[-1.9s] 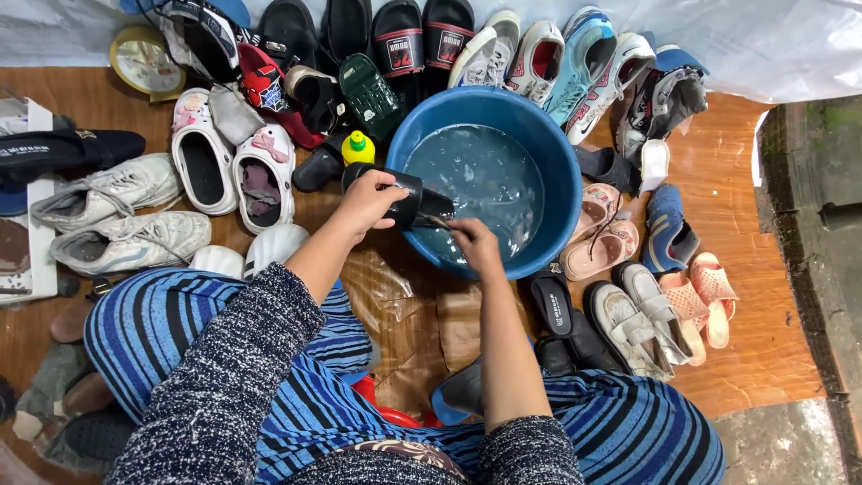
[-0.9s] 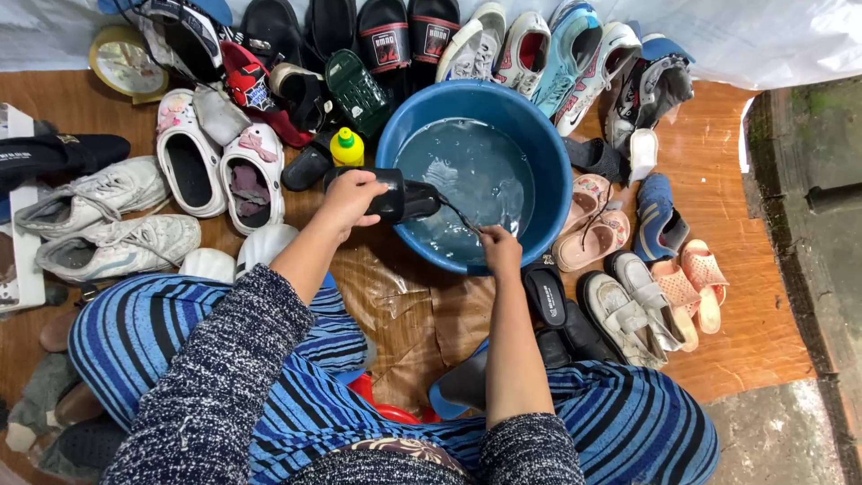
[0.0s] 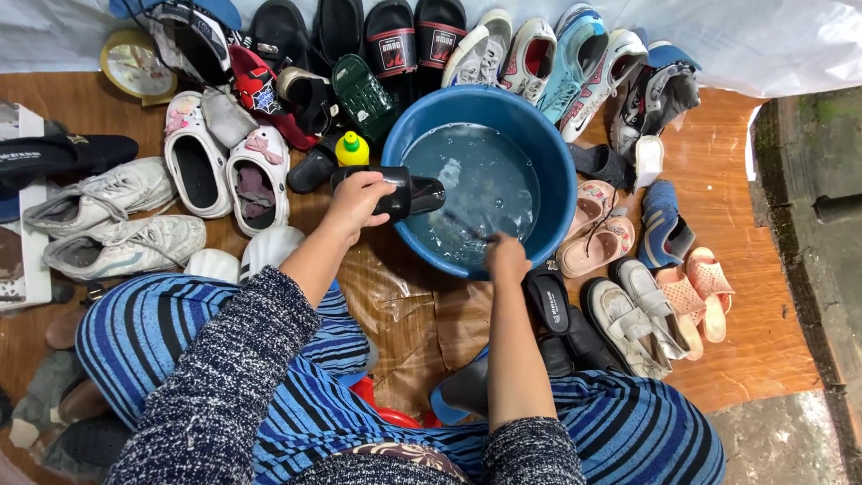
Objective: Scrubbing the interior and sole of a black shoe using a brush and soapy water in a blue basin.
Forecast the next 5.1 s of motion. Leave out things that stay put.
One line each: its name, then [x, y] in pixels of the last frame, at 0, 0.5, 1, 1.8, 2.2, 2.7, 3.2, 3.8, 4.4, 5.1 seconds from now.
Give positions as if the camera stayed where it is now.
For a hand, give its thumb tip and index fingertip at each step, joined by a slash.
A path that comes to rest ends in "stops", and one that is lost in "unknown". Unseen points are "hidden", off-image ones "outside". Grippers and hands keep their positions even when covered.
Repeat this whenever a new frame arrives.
thin scrubbing toothbrush: [473, 230] [463, 215] [460, 208] [430, 220] [433, 223] [425, 211] [425, 206] [459, 212] [487, 240] [452, 201]
left hand: [399, 184]/[380, 179] [394, 187]/[377, 179] [394, 189]/[378, 180] [389, 230]/[389, 213] [393, 234]/[392, 219] [391, 234]/[387, 218] [394, 238]/[390, 222] [391, 236]/[387, 223] [386, 225]/[380, 213] [384, 215]/[378, 205]
right hand: [495, 245]/[486, 242] [482, 237]/[479, 229] [477, 230]/[476, 222] [435, 232]/[433, 216] [439, 233]/[436, 222] [439, 231]/[435, 220] [441, 227]/[437, 218] [471, 235]/[468, 227] [501, 249]/[498, 248] [469, 226]/[465, 217]

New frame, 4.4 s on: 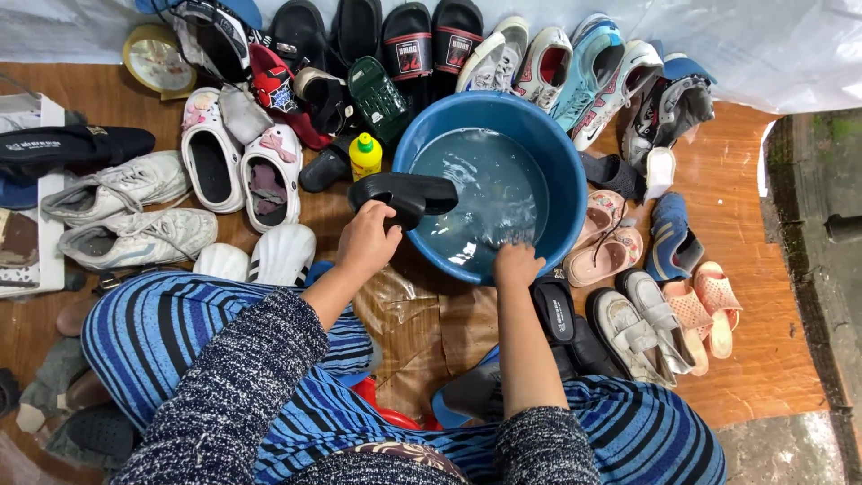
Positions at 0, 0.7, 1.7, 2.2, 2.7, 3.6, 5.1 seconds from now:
thin scrubbing toothbrush: [496, 248] [463, 207] [448, 199] [433, 212] [441, 224] [428, 238] [496, 236]
left hand: [397, 229]/[392, 216] [395, 219]/[390, 208] [413, 234]/[390, 192] [421, 235]/[395, 193] [412, 225]/[413, 200] [399, 199]/[392, 201] [365, 173]/[360, 187]
right hand: [509, 258]/[506, 256] [478, 233]/[475, 224] [465, 228]/[461, 216] [455, 237]/[447, 223] [453, 239]/[447, 225] [440, 253]/[436, 238] [505, 243]/[504, 245]

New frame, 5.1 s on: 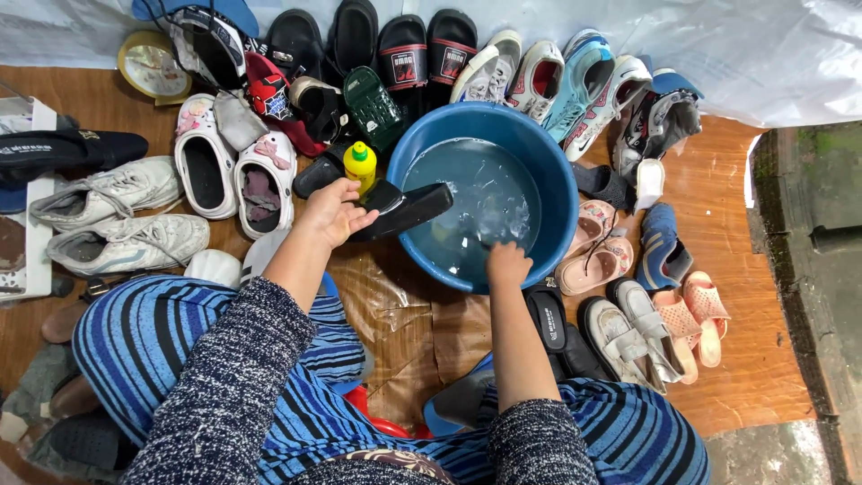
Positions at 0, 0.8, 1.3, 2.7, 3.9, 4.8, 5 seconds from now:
black slide sandal: [396, 212] [396, 215] [392, 207] [393, 204] [401, 231] [389, 210] [391, 209]
thin scrubbing toothbrush: [489, 242] [477, 218] [487, 252] [440, 231] [479, 250] [445, 238] [484, 233]
left hand: [359, 179]/[353, 192] [358, 186]/[353, 198] [351, 182]/[346, 195] [360, 182]/[342, 188] [385, 209]/[380, 212] [402, 207]/[388, 197] [405, 211]/[393, 200]
right hand: [497, 249]/[497, 251] [488, 237]/[488, 236] [502, 257]/[497, 258] [438, 237]/[441, 233] [497, 254]/[496, 256] [447, 243]/[449, 243] [499, 246]/[501, 248]

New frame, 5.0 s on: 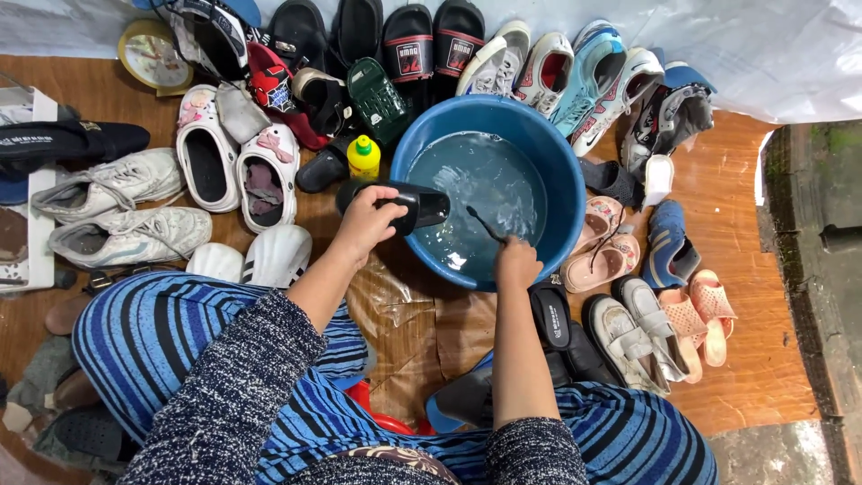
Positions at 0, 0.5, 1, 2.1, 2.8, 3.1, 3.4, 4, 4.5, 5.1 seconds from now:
thin scrubbing toothbrush: [489, 229] [453, 203] [454, 221] [487, 252] [447, 228] [462, 220] [457, 226] [463, 231] [469, 219] [432, 242]
left hand: [409, 208]/[396, 196] [405, 222]/[410, 211] [397, 220]/[404, 212] [384, 213]/[383, 208] [394, 218]/[394, 216] [388, 214]/[387, 215] [387, 206]/[389, 199] [384, 194]/[370, 189] [382, 195]/[368, 192] [388, 206]/[378, 202]
right hand: [504, 243]/[505, 245] [463, 223]/[460, 214] [465, 244]/[467, 239] [501, 262]/[499, 261] [453, 237]/[452, 228] [471, 241]/[472, 236] [466, 233]/[466, 229] [472, 240]/[469, 233] [482, 234]/[484, 229] [439, 247]/[439, 240]

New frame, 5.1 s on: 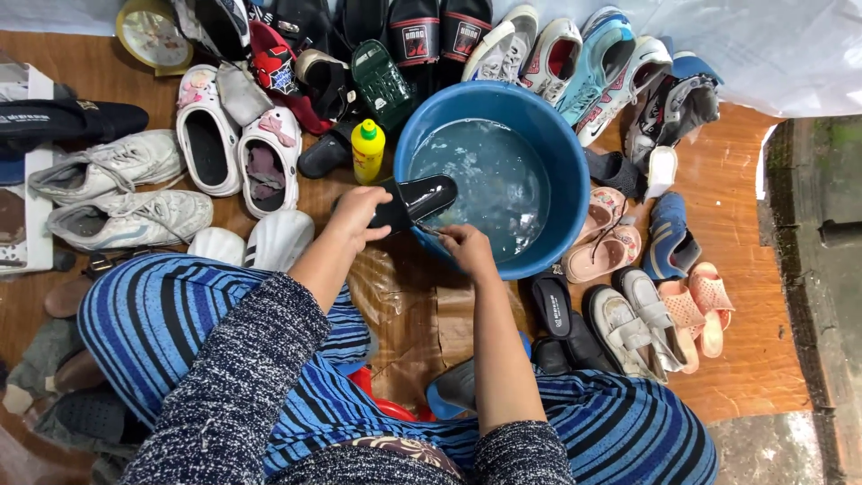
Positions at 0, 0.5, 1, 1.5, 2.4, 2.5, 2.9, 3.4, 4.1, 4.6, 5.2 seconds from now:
black slide sandal: [401, 203] [398, 208] [410, 207] [411, 207] [405, 201] [406, 202] [413, 203] [421, 207] [426, 190] [511, 215] [480, 214]
thin scrubbing toothbrush: [434, 232] [452, 233] [476, 212] [459, 206] [468, 205] [445, 212] [490, 234] [467, 221] [484, 173] [446, 181] [389, 193]
left hand: [392, 194]/[381, 191] [391, 205]/[378, 202] [409, 199]/[402, 199] [362, 168]/[369, 192] [365, 168]/[359, 191] [367, 166]/[361, 187] [378, 165]/[370, 181] [398, 172]/[380, 183] [480, 199]/[464, 198] [507, 212]/[497, 211] [390, 213]/[396, 220]
right hand: [441, 237]/[441, 230] [462, 239]/[460, 231] [494, 234]/[494, 228] [476, 226]/[476, 221] [484, 223]/[485, 220] [458, 228]/[457, 226] [507, 240]/[509, 244] [480, 234]/[481, 231] [487, 215]/[488, 201] [512, 218]/[515, 218] [511, 195]/[503, 203]

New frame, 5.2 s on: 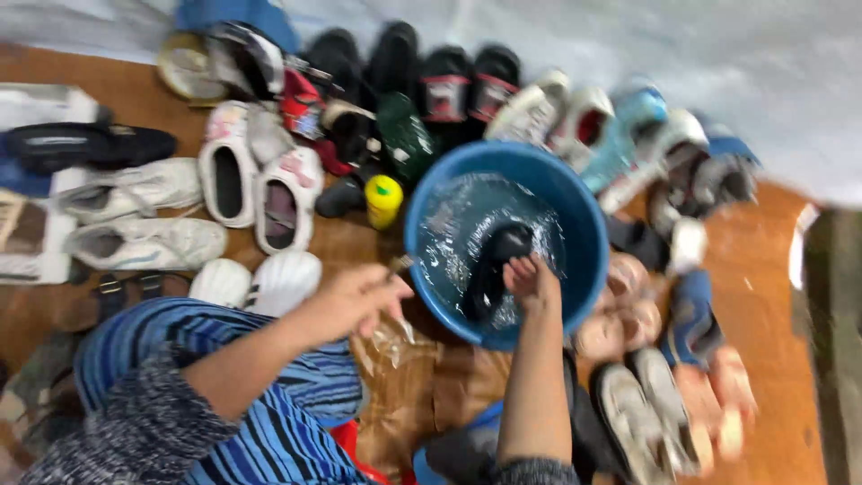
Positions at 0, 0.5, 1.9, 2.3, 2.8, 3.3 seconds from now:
black slide sandal: [496, 269] [507, 242] [547, 267] [540, 283] [521, 280] [527, 323]
thin scrubbing toothbrush: [401, 264] [423, 277] [440, 301] [427, 300] [402, 314] [397, 355]
left hand: [399, 287]/[406, 291] [408, 311]/[407, 307] [407, 326]/[422, 312] [404, 322]/[408, 314] [375, 320]/[379, 314] [382, 335]/[380, 335]
right hand: [530, 254]/[521, 260] [538, 242]/[525, 249] [575, 274]/[563, 277] [563, 288]/[549, 289] [539, 281]/[543, 278] [502, 327]/[517, 332]

